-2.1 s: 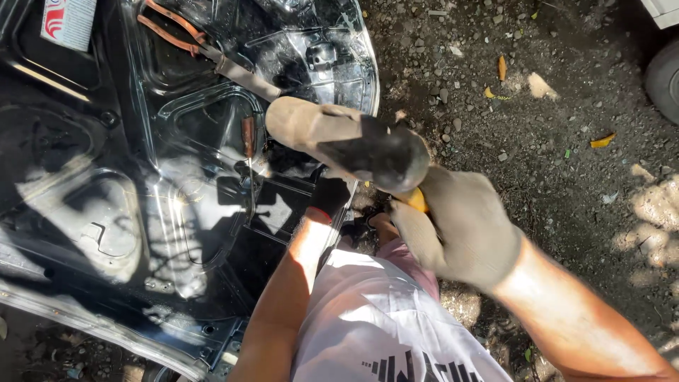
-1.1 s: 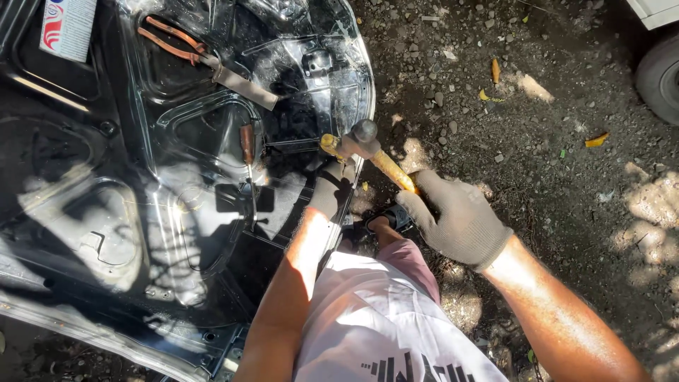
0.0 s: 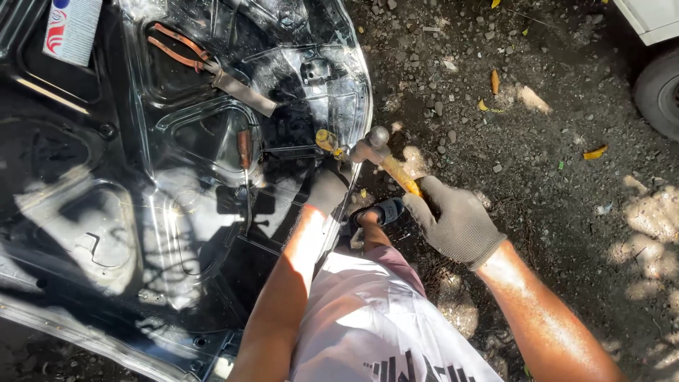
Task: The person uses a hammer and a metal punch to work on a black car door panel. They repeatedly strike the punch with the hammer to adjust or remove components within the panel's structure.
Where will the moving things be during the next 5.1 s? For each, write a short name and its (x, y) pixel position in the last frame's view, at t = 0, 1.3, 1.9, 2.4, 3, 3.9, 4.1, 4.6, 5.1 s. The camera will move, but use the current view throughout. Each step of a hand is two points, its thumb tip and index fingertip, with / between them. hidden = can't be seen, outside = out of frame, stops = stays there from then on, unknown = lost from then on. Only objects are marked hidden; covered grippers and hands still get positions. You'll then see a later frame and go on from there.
ball-peen hammer with wooden handle: (393, 168) (390, 157) (374, 151) (411, 142) (421, 131) (403, 147) (398, 148) (388, 153) (377, 146)
yellow-handled metal punch: (330, 144) (331, 137) (342, 150) (332, 132) (344, 136) (330, 127) (331, 129) (332, 128) (339, 132)
left hand: (348, 167)/(342, 166) (350, 160)/(344, 158) (354, 161)/(349, 159) (350, 150)/(350, 147) (353, 153)/(350, 150) (351, 146)/(344, 139) (351, 144)/(344, 140) (357, 142)/(358, 142) (358, 146)/(364, 141)
right hand: (406, 199)/(421, 195) (405, 187)/(420, 181) (394, 178)/(400, 170) (425, 173)/(429, 170) (428, 167)/(434, 157) (416, 176)/(423, 171) (412, 177)/(420, 173) (402, 179)/(410, 173) (397, 173)/(403, 161)

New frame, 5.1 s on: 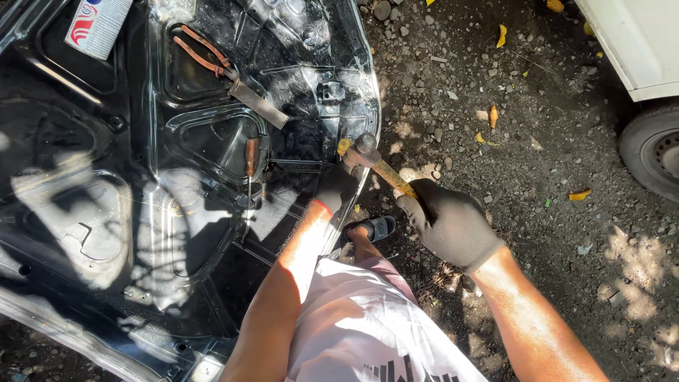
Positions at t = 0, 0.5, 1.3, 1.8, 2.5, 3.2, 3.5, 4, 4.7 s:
ball-peen hammer with wooden handle: (386, 173) (380, 173) (412, 193) (394, 208) (378, 216) (405, 266) (397, 250) (373, 205) (358, 199)
yellow-handled metal punch: (345, 150) (343, 160) (334, 159) (338, 168) (331, 181) (332, 164) (330, 176) (333, 172) (334, 192)
left hand: (361, 166)/(368, 161) (359, 166)/(357, 164) (347, 182)/(345, 180) (350, 191)/(341, 183) (346, 200)/(337, 190) (344, 198)/(338, 197) (345, 197)/(339, 197) (339, 197)/(330, 197) (335, 205)/(330, 208)
right hand: (403, 201)/(408, 189) (399, 192)/(406, 189) (425, 218)/(428, 215) (409, 235)/(419, 236) (397, 244)/(410, 244) (406, 252)/(414, 238) (401, 272)/(411, 272) (392, 235)/(386, 202) (374, 242)/(371, 189)

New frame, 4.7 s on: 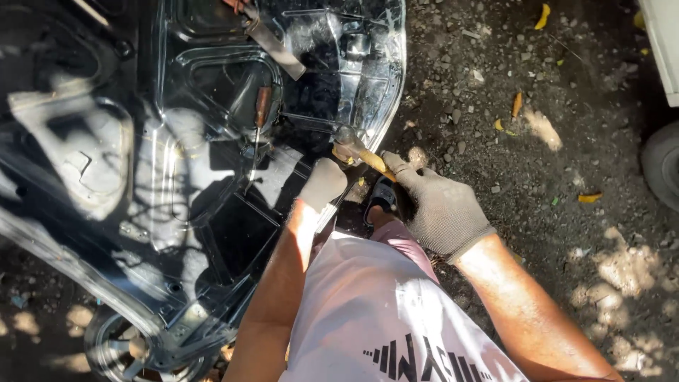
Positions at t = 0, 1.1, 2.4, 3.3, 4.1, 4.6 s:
ball-peen hammer with wooden handle: (372, 160) (364, 119) (375, 159) (375, 211) (400, 208) (381, 209)
yellow-handled metal punch: (344, 157) (342, 143) (328, 135) (323, 140) (314, 139) (314, 140)
left hand: (343, 171)/(337, 173) (355, 154)/(352, 152) (344, 154)/(343, 159) (342, 151)/(339, 150) (332, 150)/(335, 144) (333, 149)/(336, 150)
right hand: (383, 208)/(387, 151) (376, 171)/(378, 123) (386, 187)/(385, 173) (377, 210)/(372, 211) (403, 207)/(399, 210) (385, 213)/(371, 212)

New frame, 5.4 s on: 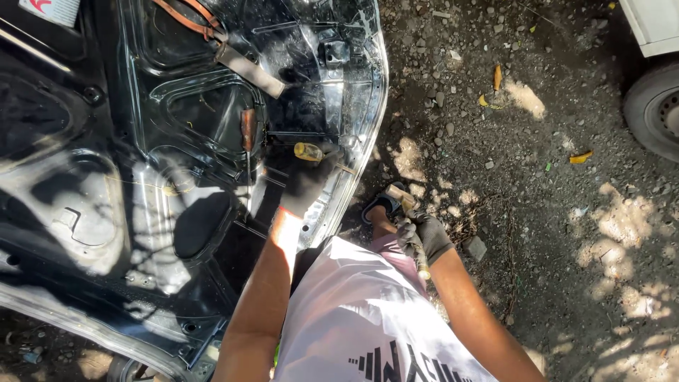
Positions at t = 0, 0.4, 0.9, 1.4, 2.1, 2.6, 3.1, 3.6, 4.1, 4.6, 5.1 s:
ball-peen hammer with wooden handle: (410, 218) (403, 202) (410, 195) (407, 202) (417, 186) (420, 176) (410, 152) (432, 155) (443, 147) (417, 136) (438, 152)
yellow-handled metal punch: (312, 154) (320, 140) (323, 138) (324, 143) (341, 112) (347, 102) (348, 102) (355, 88) (355, 87) (357, 80) (366, 84)
left hand: (331, 159)/(335, 150) (339, 156)/(338, 153) (344, 149)/(341, 149) (346, 154)/(338, 159) (362, 119)/(356, 110) (372, 111)/(362, 107) (371, 111)/(364, 108) (380, 95)/(375, 93) (373, 102)/(376, 97) (380, 98)/(383, 91) (394, 91)/(384, 89)
right hand: (408, 205)/(402, 202) (404, 199)/(397, 200) (409, 196)/(403, 200) (401, 199)/(399, 201) (414, 186)/(410, 192) (418, 179)/(414, 189) (409, 161)/(408, 163) (429, 164)/(427, 170) (442, 151)/(438, 157) (417, 148)/(416, 149) (433, 156)/(433, 162)

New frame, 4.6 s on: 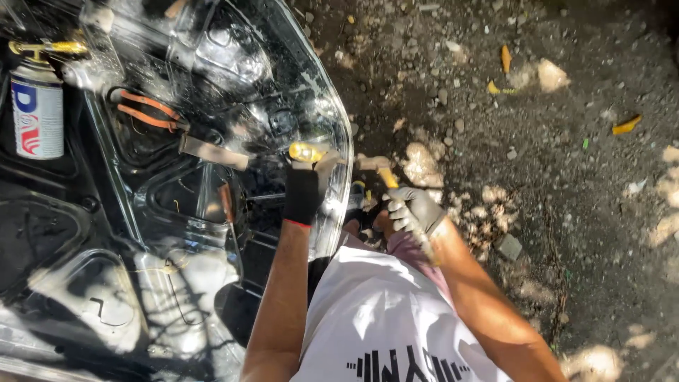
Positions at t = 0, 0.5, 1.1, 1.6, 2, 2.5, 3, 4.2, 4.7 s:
ball-peen hammer with wooden handle: (390, 184) (416, 196) (429, 245) (408, 185) (432, 213) (401, 196) (442, 190) (403, 181) (412, 174)
yellow-handled metal punch: (308, 154) (317, 156) (345, 159) (337, 144) (349, 154) (368, 143) (332, 122) (360, 140) (351, 122)
left hand: (334, 166)/(337, 158) (346, 159)/(338, 156) (355, 168)/(354, 156) (347, 156)/(356, 158) (362, 166)/(352, 150) (351, 146)/(372, 146) (351, 134)/(347, 138) (369, 146)/(373, 143) (371, 138)/(371, 139)
right hand: (393, 196)/(391, 197) (411, 200)/(413, 206) (408, 241)/(403, 225) (414, 222)/(423, 210) (432, 257)/(429, 235) (411, 227)/(419, 223) (441, 222)/(443, 214) (407, 205)/(413, 203) (415, 206)/(417, 194)

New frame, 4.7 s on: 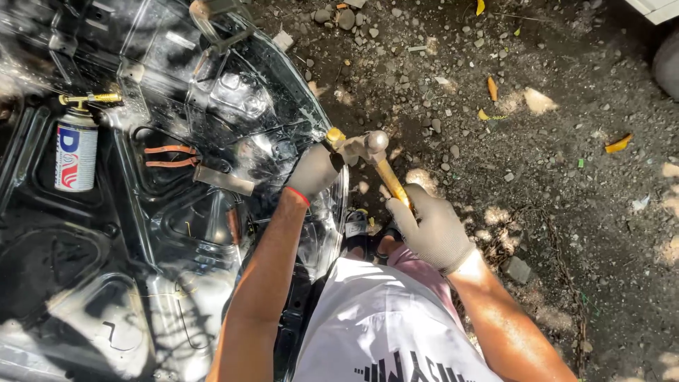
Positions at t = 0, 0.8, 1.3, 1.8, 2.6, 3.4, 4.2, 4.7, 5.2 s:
ball-peen hammer with wooden handle: (388, 177) (374, 177) (389, 168) (403, 175) (372, 162) (427, 184) (432, 168) (395, 162) (404, 171)
yellow-handled metal punch: (336, 139) (339, 161) (333, 152) (324, 136) hidden (338, 135) (355, 140) (347, 130) (356, 145)
left hand: (354, 151)/(355, 153) (353, 154)/(354, 153) (342, 159)/(342, 166) (339, 145)/(341, 146) (341, 155)/(340, 148) (348, 155)/(340, 150) (350, 156)/(348, 158) (354, 150)/(355, 156) (358, 159)/(351, 149)
right hand: (392, 204)/(395, 196) (386, 204)/(391, 196) (392, 192)/(395, 195) (403, 198)/(408, 204) (379, 193)/(386, 190) (429, 208)/(429, 204) (434, 199)/(436, 210) (399, 187)/(400, 189) (406, 194)/(408, 195)

